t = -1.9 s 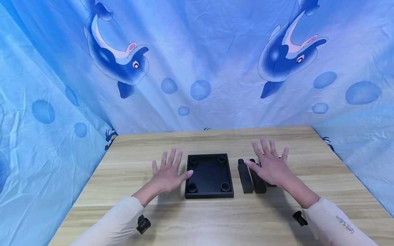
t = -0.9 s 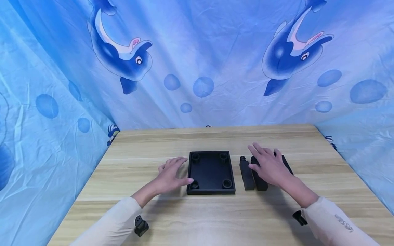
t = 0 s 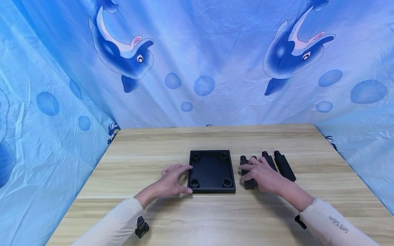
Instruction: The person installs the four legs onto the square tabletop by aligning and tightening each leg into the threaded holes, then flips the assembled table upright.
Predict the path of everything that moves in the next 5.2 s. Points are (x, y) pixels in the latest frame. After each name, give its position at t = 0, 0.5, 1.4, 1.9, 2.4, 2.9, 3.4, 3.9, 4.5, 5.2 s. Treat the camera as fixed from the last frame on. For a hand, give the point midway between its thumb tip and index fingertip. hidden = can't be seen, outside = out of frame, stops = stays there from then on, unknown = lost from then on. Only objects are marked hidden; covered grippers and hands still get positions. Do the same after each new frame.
black square table leg: (247, 174) (247, 173) (240, 161) (241, 154) (230, 146) (216, 142) (202, 142) (196, 145) stops
right hand: (248, 180) (247, 183) (239, 160) (241, 149) (232, 140) (217, 135) (202, 134) (196, 136) (193, 138) (188, 140)

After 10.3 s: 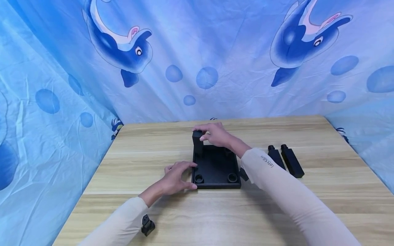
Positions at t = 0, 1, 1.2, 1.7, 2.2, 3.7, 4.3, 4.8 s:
black square table leg: hidden (266, 169) (266, 169) (266, 169) (266, 169) (266, 169) (260, 166) (259, 153)
right hand: (192, 134) (227, 136) (231, 137) (249, 148) (259, 161) (266, 175) (257, 166) (257, 151)

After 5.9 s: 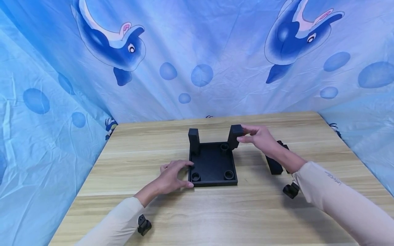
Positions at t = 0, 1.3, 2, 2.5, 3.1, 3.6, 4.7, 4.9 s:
black square table leg: (235, 137) (226, 138) stops
right hand: (236, 131) (225, 132) (218, 135) (218, 130) (221, 132) stops

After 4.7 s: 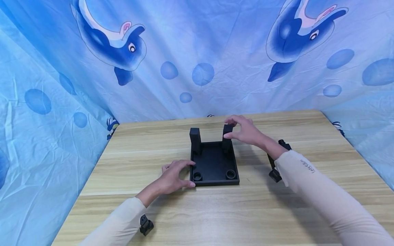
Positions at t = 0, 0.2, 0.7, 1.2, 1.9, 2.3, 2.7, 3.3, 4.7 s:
right hand: (221, 130) (223, 129) (223, 132) (222, 128) (224, 131) (223, 131) (226, 132) (226, 132) (251, 142)

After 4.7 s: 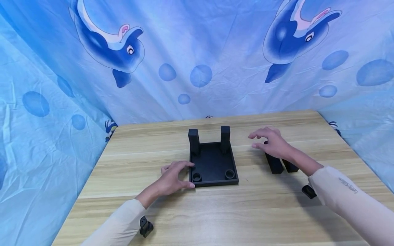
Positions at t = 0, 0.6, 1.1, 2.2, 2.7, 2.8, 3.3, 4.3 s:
black square table leg: (274, 162) (274, 162) (273, 157) (269, 158) (264, 151) (263, 151) (255, 152) (235, 162)
right hand: (249, 142) (267, 155) (278, 168) (271, 160) (265, 151) (264, 149) (255, 147) (235, 154)

